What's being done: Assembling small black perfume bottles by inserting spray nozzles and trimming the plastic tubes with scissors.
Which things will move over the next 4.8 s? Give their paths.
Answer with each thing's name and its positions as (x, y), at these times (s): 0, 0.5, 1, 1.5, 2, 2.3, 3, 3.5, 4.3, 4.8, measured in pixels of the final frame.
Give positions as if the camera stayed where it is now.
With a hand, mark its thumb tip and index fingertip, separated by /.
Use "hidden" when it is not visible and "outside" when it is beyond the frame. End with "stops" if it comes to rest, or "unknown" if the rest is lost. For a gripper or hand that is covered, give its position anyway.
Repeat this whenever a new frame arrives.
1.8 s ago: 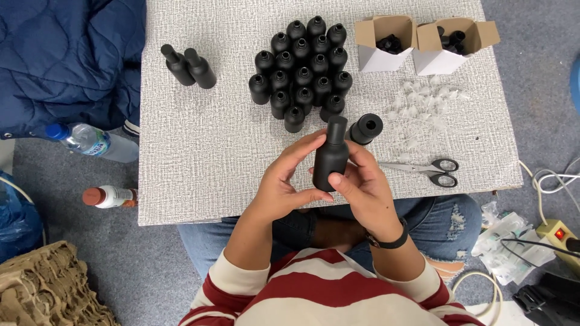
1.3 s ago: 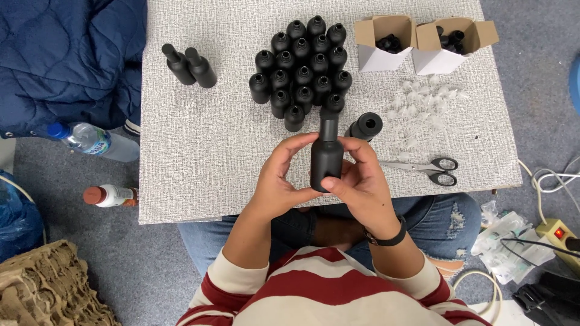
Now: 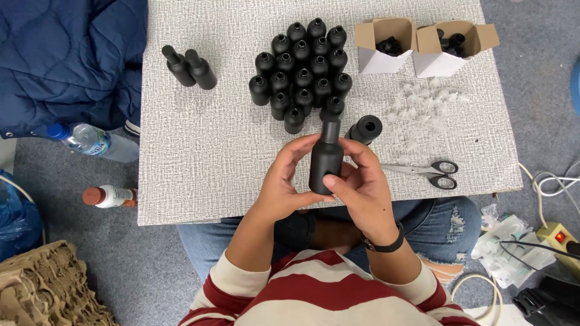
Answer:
black capped perfume bottle: (326, 161) (329, 162) (329, 160) (331, 162) (333, 161) (332, 161) (328, 161) (331, 159) (328, 156) (310, 170)
left hand: (336, 198)/(317, 136) (339, 201)/(322, 137) (334, 193)/(319, 141) (335, 201)/(320, 139) (335, 199)/(322, 138) (336, 199)/(320, 142) (337, 202)/(319, 140) (336, 192)/(321, 137) (322, 179)/(318, 137) (311, 168)/(309, 151)
right hand: (330, 178)/(339, 141) (330, 180)/(343, 140) (338, 175)/(346, 137) (339, 175)/(341, 137) (337, 178)/(342, 138) (331, 182)/(343, 142) (329, 180)/(340, 143) (327, 179)/(340, 138) (329, 171)/(339, 138) (300, 191)/(310, 159)

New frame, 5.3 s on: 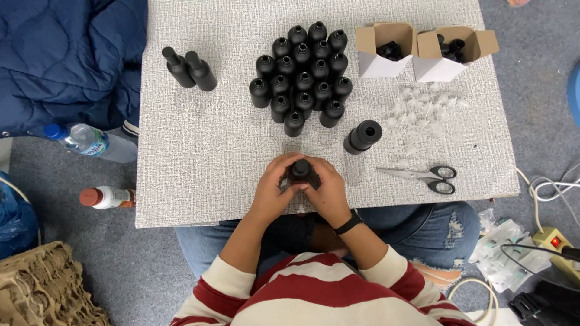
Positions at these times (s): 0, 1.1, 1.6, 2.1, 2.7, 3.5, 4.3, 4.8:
black capped perfume bottle: (301, 172) (185, 88) (185, 81) stops
left hand: (308, 184)/(302, 155) (198, 98)/(174, 84) (198, 94)/(175, 83) (199, 97)/(169, 82) (261, 141)/(234, 121) (264, 137)/(235, 117) stops
right hand: (297, 178)/(301, 156) (293, 180)/(298, 157) (293, 180)/(297, 159) (293, 181)/(296, 159) (288, 186)/(286, 161) (436, 149)/(443, 141) (469, 129)/(478, 121) (471, 110)/(464, 97)

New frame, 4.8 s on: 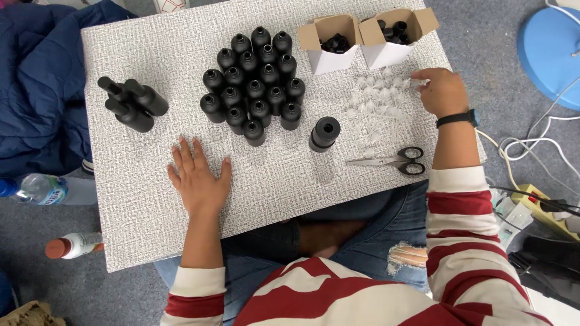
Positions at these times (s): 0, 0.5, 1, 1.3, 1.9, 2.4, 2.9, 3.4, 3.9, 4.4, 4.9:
clear spray nozzle with plastic tube: hidden hidden hidden hidden (393, 84) (398, 86) (407, 80) (406, 87) (421, 84) (474, 79) (352, 116)
left hand: (226, 159)/(193, 142) (226, 160)/(192, 142) (226, 160)/(192, 142) (226, 159)/(192, 143) (227, 160)/(192, 142) (227, 161)/(194, 143) (227, 161)/(193, 143) (228, 161)/(194, 144) (227, 161)/(194, 143) (227, 160)/(193, 143) (238, 177)/(233, 162)
right hand: (424, 91)/(415, 79) (418, 79)/(399, 68) (422, 83)/(400, 78) (390, 85)/(393, 75) (397, 86)/(396, 83) (402, 85)/(403, 78) (412, 78)/(413, 73) (413, 84)/(410, 83) (432, 81)/(428, 78) (490, 65)/(487, 64) (429, 114)/(426, 114)

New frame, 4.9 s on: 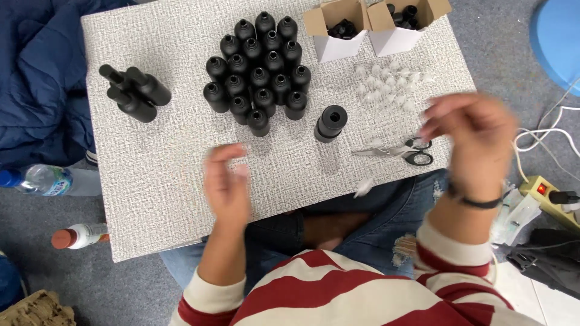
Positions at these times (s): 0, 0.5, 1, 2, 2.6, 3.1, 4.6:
clear spray nozzle with plastic tube: (360, 106) (262, 135) (270, 142) stops
left hand: (244, 167)/(239, 152) (267, 154)/(279, 151) (269, 157)/(281, 159) (269, 157)/(281, 159) (269, 157)/(281, 159) (270, 157)/(282, 159) (271, 157)/(283, 154)
right hand: (442, 104)/(438, 104) (351, 153)/(360, 146) (367, 154)/(365, 143) (412, 99)/(414, 97) (384, 142)/(368, 133) (389, 145)/(384, 137) (382, 115)/(379, 114)

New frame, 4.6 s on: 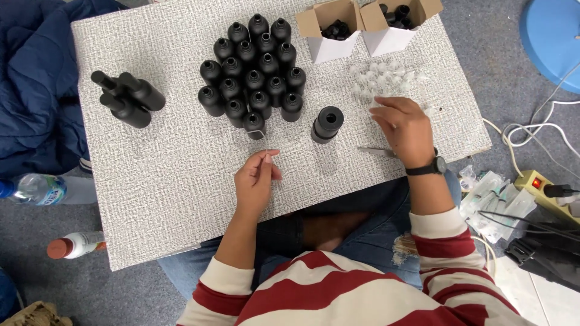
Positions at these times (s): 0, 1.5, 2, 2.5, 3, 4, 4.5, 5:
black-handled scissors: (393, 152) (393, 152) (393, 152) (406, 153) (405, 153) (346, 130) (362, 136) (359, 134)
clear spray nozzle with plastic tube: (266, 142) (276, 172) (299, 176) (261, 166) (251, 168) (291, 169) (302, 162) (301, 164)
left hand: (267, 158)/(278, 154) (277, 159)/(272, 153) (299, 173)/(297, 163) (256, 165)/(260, 154) (250, 161)/(251, 157) (285, 154)/(284, 155) (300, 164)/(301, 159) (295, 163)/(297, 160)
right hand: (376, 112)/(373, 111) (311, 152)/(307, 133) (302, 166)/(302, 159) (429, 157)/(425, 146) (434, 164)/(426, 152) (305, 156)/(299, 149) (311, 158)/(313, 155) (308, 156)/(308, 150)

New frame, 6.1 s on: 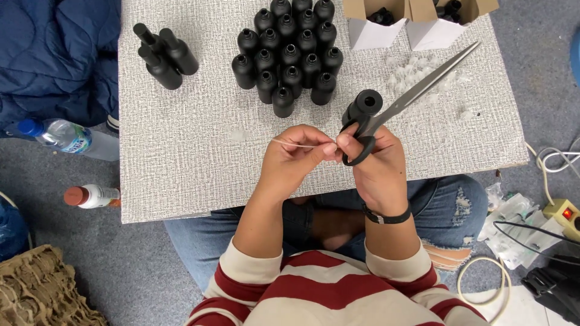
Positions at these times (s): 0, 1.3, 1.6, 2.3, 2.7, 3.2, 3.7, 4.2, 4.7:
black-handled scissors: (386, 115) (380, 131) (373, 134) (395, 120) (385, 111) (315, 133) (318, 133) (316, 133) (333, 125)
clear spray nozzle with plastic tube: (295, 144) (309, 158) (330, 170) (329, 151) (308, 132) (296, 129) (285, 123) (299, 136) (299, 138)
left hand: (332, 148)/(330, 140) (292, 162)/(302, 151) (328, 171)/(330, 156) (324, 153)/(325, 147) (307, 134)/(305, 125) (301, 129)/(296, 115) (280, 123)/(288, 106) (294, 136)/(308, 125) (296, 140)/(305, 127)
right hand: (340, 138)/(343, 140) (334, 162)/(341, 161) (332, 166)/(337, 161) (346, 139)/(341, 132) (360, 140)/(327, 121) (305, 187)/(309, 153) (305, 175)/(315, 156) (305, 173)/(315, 153) (312, 167)/(321, 149)

